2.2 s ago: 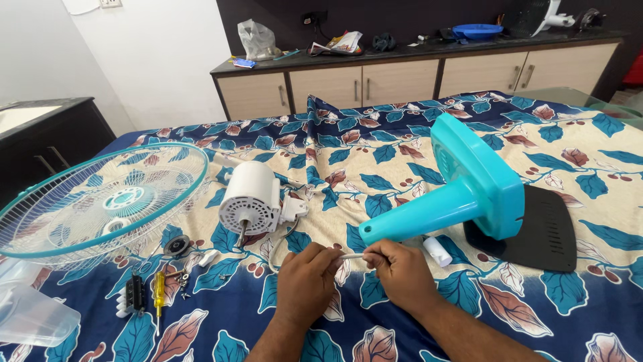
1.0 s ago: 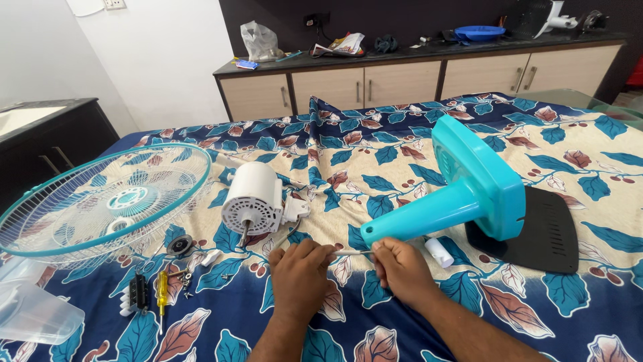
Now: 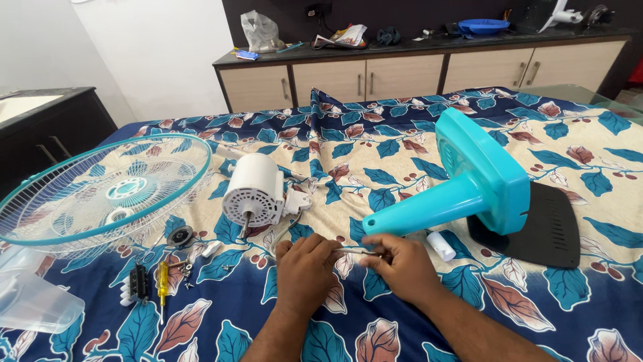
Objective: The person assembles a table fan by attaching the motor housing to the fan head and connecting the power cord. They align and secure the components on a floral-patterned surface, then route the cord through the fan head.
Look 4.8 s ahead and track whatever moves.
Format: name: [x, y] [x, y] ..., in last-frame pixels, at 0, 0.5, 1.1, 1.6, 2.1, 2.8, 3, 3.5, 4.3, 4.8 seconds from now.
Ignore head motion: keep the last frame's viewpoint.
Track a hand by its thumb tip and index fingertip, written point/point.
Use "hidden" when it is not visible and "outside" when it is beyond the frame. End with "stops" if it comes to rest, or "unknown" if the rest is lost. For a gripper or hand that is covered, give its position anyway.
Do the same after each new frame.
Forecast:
turquoise fan stand: [466, 193] [466, 193] [466, 193] [464, 191] [453, 192] [450, 194] stops
white sleeved power cord: [350, 251] [356, 260] [361, 257] [271, 254] [272, 254] [355, 253] [353, 252] [337, 265] [332, 253] [329, 257]
left hand: [338, 253]/[341, 245] [355, 265]/[354, 253] [357, 261]/[354, 260] [354, 254]/[350, 253] [351, 249]/[343, 246] [355, 257]/[349, 255] [349, 253]/[348, 257] [349, 254]/[349, 252] [346, 256]/[328, 234] [343, 257]/[330, 232]
right hand: [364, 258]/[366, 249] [367, 257]/[368, 262] [367, 250]/[367, 255] [401, 232]/[387, 204] [379, 240]/[383, 207] unknown

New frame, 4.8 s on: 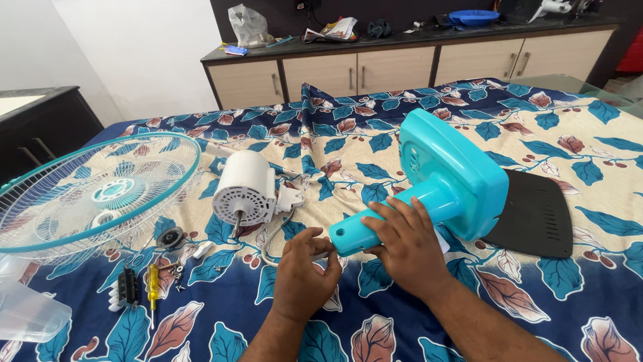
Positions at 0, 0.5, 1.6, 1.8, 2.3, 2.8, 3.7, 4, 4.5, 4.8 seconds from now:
turquoise fan stand: [437, 191] [439, 192] [440, 192] [442, 194] [445, 194] [440, 187] [401, 145] [398, 147] [392, 157] [390, 162]
white sleeved power cord: [320, 256] [327, 254] [321, 255] [322, 255] [343, 250] [328, 249] [314, 234] [313, 234] [302, 237] [300, 239]
left hand: [335, 256]/[320, 232] [346, 253]/[326, 230] [331, 252]/[326, 254] [330, 250]/[325, 253] [332, 256]/[334, 249] [339, 246]/[333, 244] [327, 224]/[326, 234] [323, 226]/[323, 236] [317, 234]/[319, 239] [317, 233]/[316, 243]
right hand: [364, 252]/[365, 219] [365, 250]/[364, 219] [365, 249]/[365, 217] [365, 248]/[367, 215] [367, 248]/[369, 215] [367, 243]/[369, 208] [366, 221]/[342, 184] [359, 224]/[337, 188] [344, 233]/[329, 195] [334, 234]/[326, 200]

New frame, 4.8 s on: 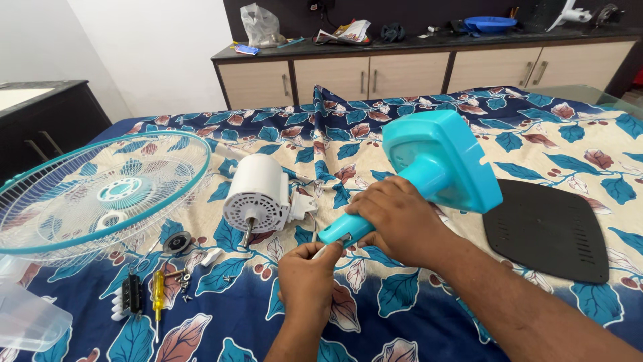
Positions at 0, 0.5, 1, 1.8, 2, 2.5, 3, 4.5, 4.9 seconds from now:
turquoise fan stand: [425, 174] [427, 178] [430, 180] [404, 157] [404, 158] [412, 167] [458, 192] [462, 214] [462, 221]
white sleeved power cord: [320, 251] [319, 248] [318, 248] [352, 260] [359, 236] [357, 254] [355, 270] hidden hidden
left hand: [339, 246]/[336, 257] [338, 240]/[330, 256] [336, 239]/[333, 248] [371, 238]/[367, 252] [358, 246]/[363, 243] [341, 250]/[326, 250] [352, 298]/[345, 271] [329, 261]/[338, 244] [350, 270]/[344, 231]
right hand: [359, 248]/[351, 211] [350, 250]/[346, 213] [348, 250]/[345, 210] [374, 229]/[358, 207] [365, 226]/[353, 205] [359, 232]/[345, 212] [384, 243]/[369, 222] [369, 265]/[362, 233] [369, 278]/[359, 265]

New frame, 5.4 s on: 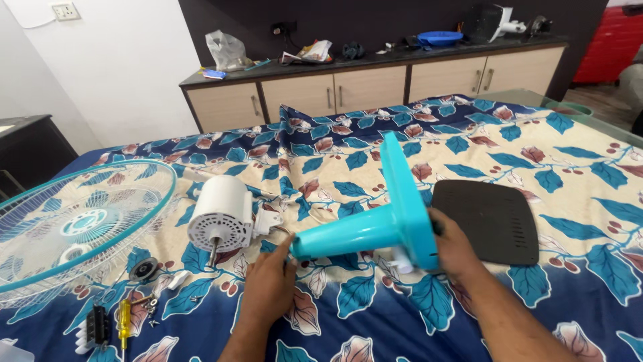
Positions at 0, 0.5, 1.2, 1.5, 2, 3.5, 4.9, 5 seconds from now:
turquoise fan stand: [391, 219] [360, 234] [359, 209] stops
white sleeved power cord: hidden [399, 235] [412, 223] [417, 219] [407, 215] [390, 208] [382, 211] [381, 211]
left hand: [294, 265]/[291, 235] [298, 271]/[289, 228] [270, 258]/[264, 244] [274, 257]/[267, 253] [274, 258]/[267, 257] [400, 208]/[411, 200] [387, 211]/[405, 206] [386, 211]/[405, 208]
right hand: [417, 223]/[413, 209] [391, 239]/[394, 229] [431, 212]/[444, 207] [447, 210]/[464, 208] [433, 210]/[432, 215] [432, 226]/[429, 222] [415, 220]/[410, 237] [408, 219]/[402, 235]

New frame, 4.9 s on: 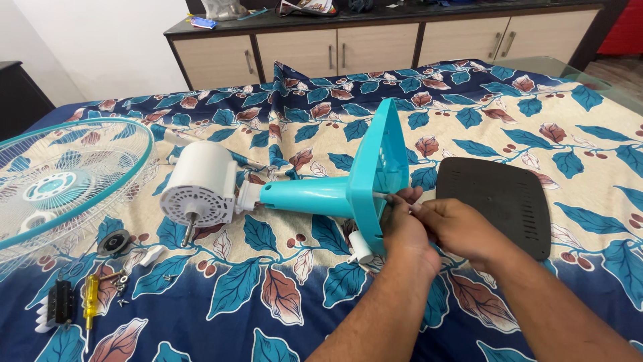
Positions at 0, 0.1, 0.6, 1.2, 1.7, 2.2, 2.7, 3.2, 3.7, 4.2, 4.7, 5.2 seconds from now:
turquoise fan stand: [355, 191] [355, 191] [355, 191] [355, 191] [355, 191] [355, 191] [355, 191] [355, 191] [365, 174] [368, 161] [368, 153] [376, 152]
white fan motor housing: [201, 185] [201, 185] [201, 185] [201, 185] [201, 185] [201, 185] [201, 185] [199, 177] [199, 181] [202, 187] [212, 174] [208, 166]
white sleeved power cord: [383, 196] [382, 196] [381, 199] [394, 204] [387, 204] [397, 206] [369, 208] [367, 177] [367, 177] [367, 177] hidden hidden
left hand: [389, 195]/[410, 191] [387, 195]/[410, 193] [384, 199]/[403, 192] [412, 211]/[429, 205] [401, 207]/[413, 197] [419, 204]/[434, 205] [374, 233]/[389, 242] [206, 183]/[148, 181] [197, 195]/[163, 184] [194, 198]/[188, 196] [207, 197]/[197, 188] [211, 201]/[175, 174]
right hand: [420, 208]/[412, 227] [412, 207]/[404, 224] [423, 217]/[419, 240] [427, 215]/[412, 231] [429, 218]/[417, 236] [442, 204]/[433, 218] [367, 213]/[385, 209] [291, 196]/[287, 217] [318, 174]/[319, 179] [322, 164]/[318, 173] [329, 159]/[320, 171] [333, 163]/[322, 166]

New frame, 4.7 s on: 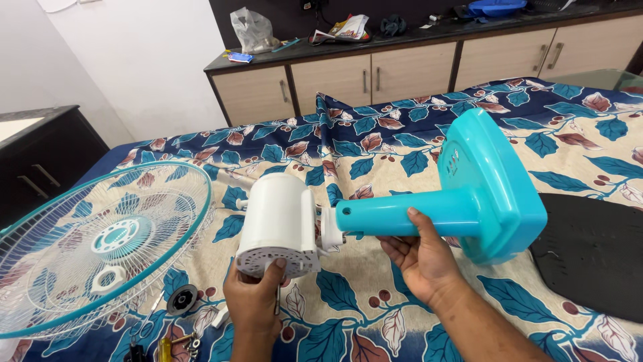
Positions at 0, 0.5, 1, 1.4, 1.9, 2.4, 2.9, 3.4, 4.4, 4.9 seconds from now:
turquoise fan stand: [463, 204] [478, 206] [482, 209] [468, 205] [465, 208] [468, 213] [464, 214] [465, 212] [493, 196] [498, 203]
white fan motor housing: [278, 226] [276, 219] [277, 219] [278, 225] [289, 269] [293, 276] [293, 280] [289, 282] [285, 285] [284, 284]
left hand: [282, 259]/[268, 246] [290, 267]/[247, 235] [289, 265]/[250, 236] [285, 263]/[254, 238] [299, 302]/[281, 285] [305, 318]/[280, 308] [304, 330]/[242, 310] [296, 332]/[242, 310] [293, 333]/[242, 312] [290, 332]/[240, 313]
right hand: [414, 211]/[398, 220] [423, 218]/[404, 217] [426, 222]/[410, 220] [418, 219]/[399, 224] [416, 237]/[401, 239] [421, 240]/[403, 243] [412, 226]/[416, 226] [414, 223]/[413, 223] [433, 232]/[425, 222] [440, 211]/[430, 213]

